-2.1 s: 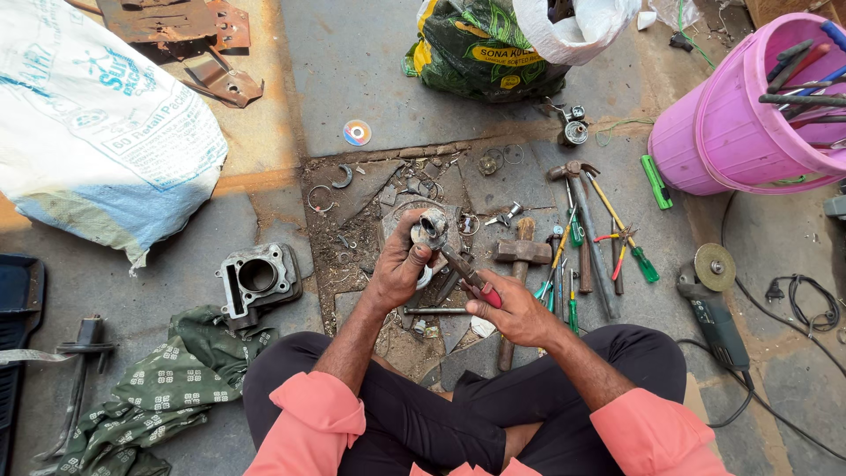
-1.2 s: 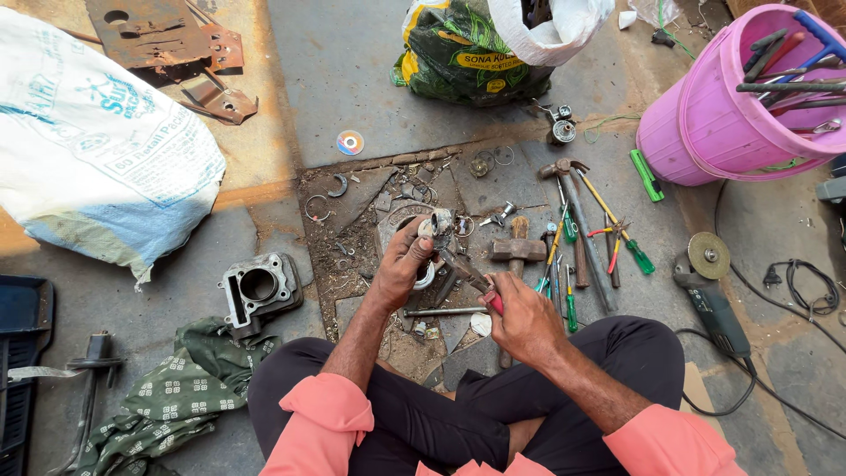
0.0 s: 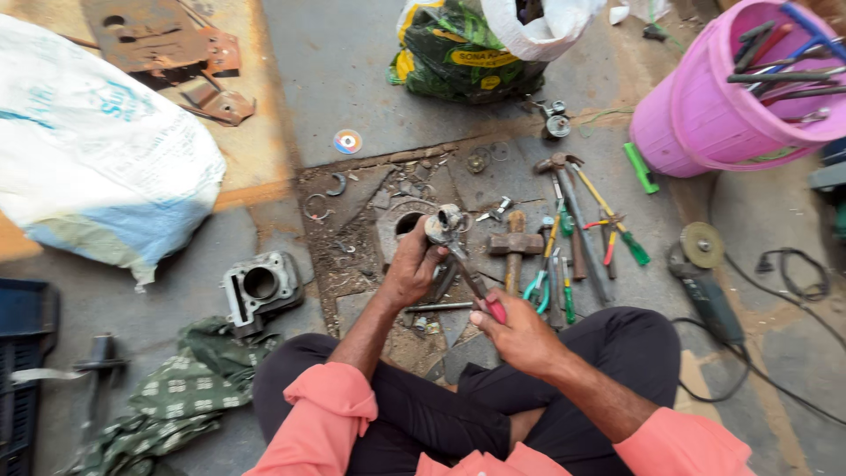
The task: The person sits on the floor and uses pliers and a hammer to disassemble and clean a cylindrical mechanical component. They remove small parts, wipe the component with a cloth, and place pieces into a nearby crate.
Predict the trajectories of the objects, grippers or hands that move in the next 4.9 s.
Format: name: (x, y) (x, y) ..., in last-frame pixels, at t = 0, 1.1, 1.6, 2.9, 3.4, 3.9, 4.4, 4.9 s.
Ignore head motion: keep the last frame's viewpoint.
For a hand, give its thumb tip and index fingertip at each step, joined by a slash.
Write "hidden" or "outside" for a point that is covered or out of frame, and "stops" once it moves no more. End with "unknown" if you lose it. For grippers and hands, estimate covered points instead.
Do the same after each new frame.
cylindrical metal shock absorber body: (440, 227) (428, 238) (435, 235) (421, 245) (426, 245) (437, 255) (430, 252) (432, 259)
pliers with pink-red handles: (478, 291) (476, 306) (486, 299) (468, 311) (479, 310) (482, 311) (480, 325) (473, 334)
left hand: (444, 240)/(446, 227) (427, 253)/(433, 222) (429, 250)/(435, 219) (434, 272)/(418, 225) (432, 268)/(425, 225) (441, 275)/(436, 230) (440, 269)/(436, 233) (439, 266)/(442, 243)
right hand: (470, 316)/(481, 319) (470, 324)/(466, 322) (480, 317)/(470, 310) (464, 331)/(464, 334) (471, 329)/(467, 328) (476, 327)/(467, 319) (472, 336)/(460, 333) (480, 340)/(448, 336)

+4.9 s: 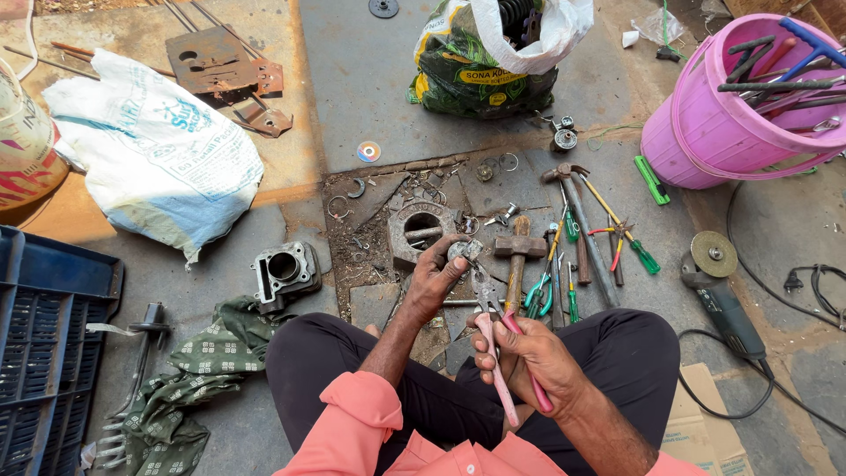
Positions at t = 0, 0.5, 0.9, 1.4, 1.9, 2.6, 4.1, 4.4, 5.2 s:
cylindrical metal shock absorber body: (460, 255) (461, 259) (464, 256) (459, 261) (461, 262) (457, 250) (450, 243) (444, 236) (459, 304)
pliers with pink-red handles: (494, 319) (492, 325) (499, 323) (506, 327) (502, 324) (519, 290) (477, 318) (469, 288) (573, 135)
left hand: (465, 259)/(470, 242) (467, 266)/(472, 248) (467, 262)/(472, 243) (465, 263)/(472, 259) (467, 269)/(472, 256) (463, 252)/(466, 244) (424, 228)/(446, 224) (427, 222)/(445, 220) (494, 279)/(501, 290)
right hand: (499, 323)/(472, 322) (491, 334)/(473, 335) (494, 335)/(476, 331) (514, 335)/(486, 334) (516, 323)/(482, 327) (536, 282)/(498, 286) (468, 333)/(460, 336) (458, 307)/(453, 309) (562, 170)/(542, 150)

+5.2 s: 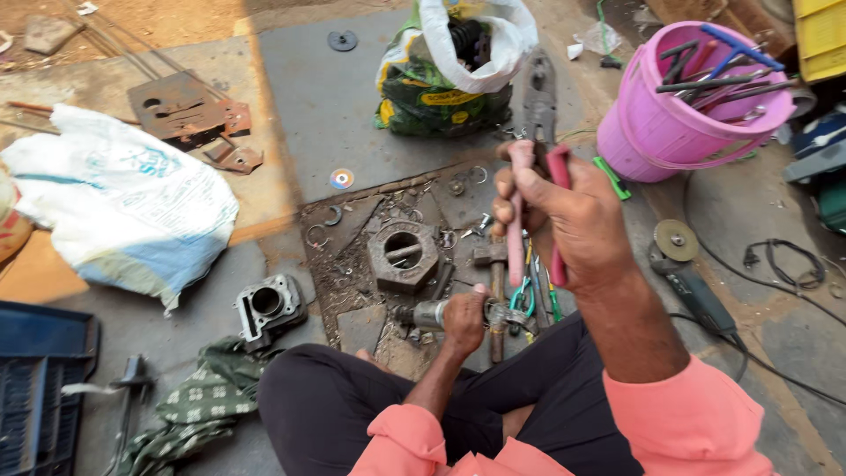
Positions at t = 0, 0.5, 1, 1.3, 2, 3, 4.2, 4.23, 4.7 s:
cylindrical metal shock absorber body: (452, 315) (437, 250) (426, 236) (429, 248) (422, 244) (431, 239) hidden hidden (439, 246)
pliers with pink-red handles: (541, 148) (516, 327) (457, 195) (451, 206) (529, 256) (499, 270) stops
thin wire retaining ring: hidden (444, 224) (417, 229) (414, 227) hidden hidden hidden hidden hidden
left hand: (484, 288)/(491, 299) (417, 240)/(428, 220) (444, 246)/(430, 223) (420, 244)/(429, 229) (403, 243)/(432, 244) (441, 252)/(433, 248) (462, 282)/(457, 256) (462, 282)/(458, 258) (445, 266)/(437, 251)
right hand: (533, 179)/(516, 163) (505, 339)/(498, 333) (432, 225)/(453, 195) (429, 235)/(451, 198) (516, 266)/(539, 254) (467, 239)/(467, 240) (430, 287)/(429, 280) (427, 275)/(427, 268) (491, 255)/(495, 256)

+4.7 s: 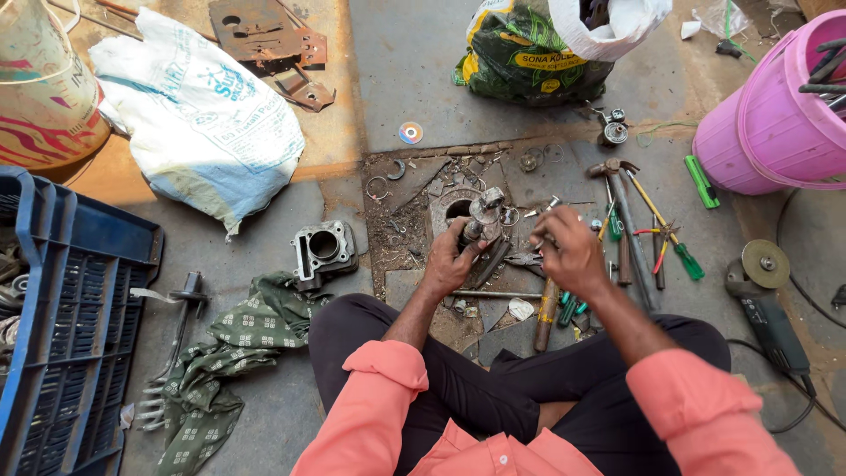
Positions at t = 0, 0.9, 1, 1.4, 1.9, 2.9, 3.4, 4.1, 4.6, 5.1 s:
cylindrical metal shock absorber body: (478, 219) (476, 215) (476, 208) (477, 216) (502, 259) (491, 243) (481, 223) (488, 241) (494, 240) (479, 207)
left hand: (483, 241)/(476, 224) (479, 240)/(470, 223) (480, 237)/(472, 221) (481, 249)/(476, 232) (488, 276)/(493, 250) (493, 259)/(486, 248) (487, 238)/(484, 229) (490, 254)/(481, 244) (494, 247)/(487, 242) (481, 239)/(474, 217)
right hand: (536, 236)/(540, 237) (544, 226)/(550, 230) (539, 269)/(546, 270) (425, 281)/(425, 273) (515, 171)/(518, 166) (536, 168)/(521, 187) (526, 245)/(515, 254) (415, 182)/(438, 193) (564, 206)/(553, 218) (561, 219)/(550, 224)

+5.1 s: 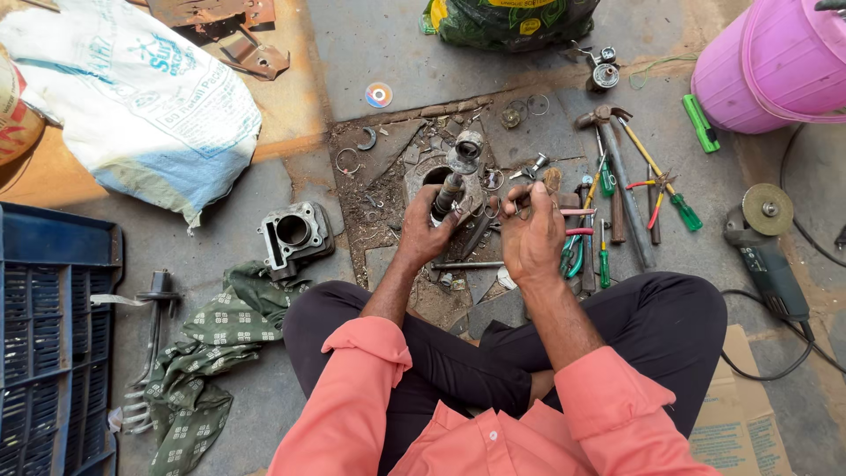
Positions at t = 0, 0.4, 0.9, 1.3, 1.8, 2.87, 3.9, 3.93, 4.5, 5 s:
cylindrical metal shock absorber body: (455, 178) (498, 186) (484, 207) (469, 178) (476, 228) hidden hidden hidden hidden hidden
left hand: (459, 212)/(450, 190) (465, 217)/(462, 198) (477, 231)/(464, 208) (467, 210)/(456, 189) (478, 242)/(467, 212) unknown
right hand: (542, 187)/(530, 192) (389, 237)/(411, 209) (516, 107)/(517, 116) (581, 204)/(573, 209) (383, 182)/(404, 164) (532, 248)/(532, 246) unknown

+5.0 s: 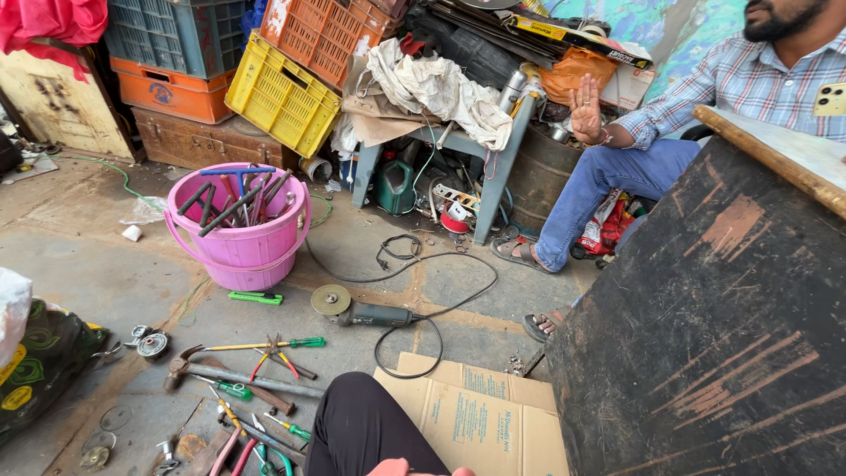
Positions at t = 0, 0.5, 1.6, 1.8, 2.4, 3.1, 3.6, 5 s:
thin wire retaining ring: hidden hidden (39, 266) (29, 267) (1, 270) outside hidden hidden
left hand: (256, 431)/(221, 425) outside outside outside outside outside outside outside
right hand: (280, 392)/(274, 393) (229, 391)/(226, 386) (89, 280)/(74, 288) (55, 228)/(60, 242) (116, 345)/(110, 332) outside (23, 269)/outside (121, 361)/(131, 336)

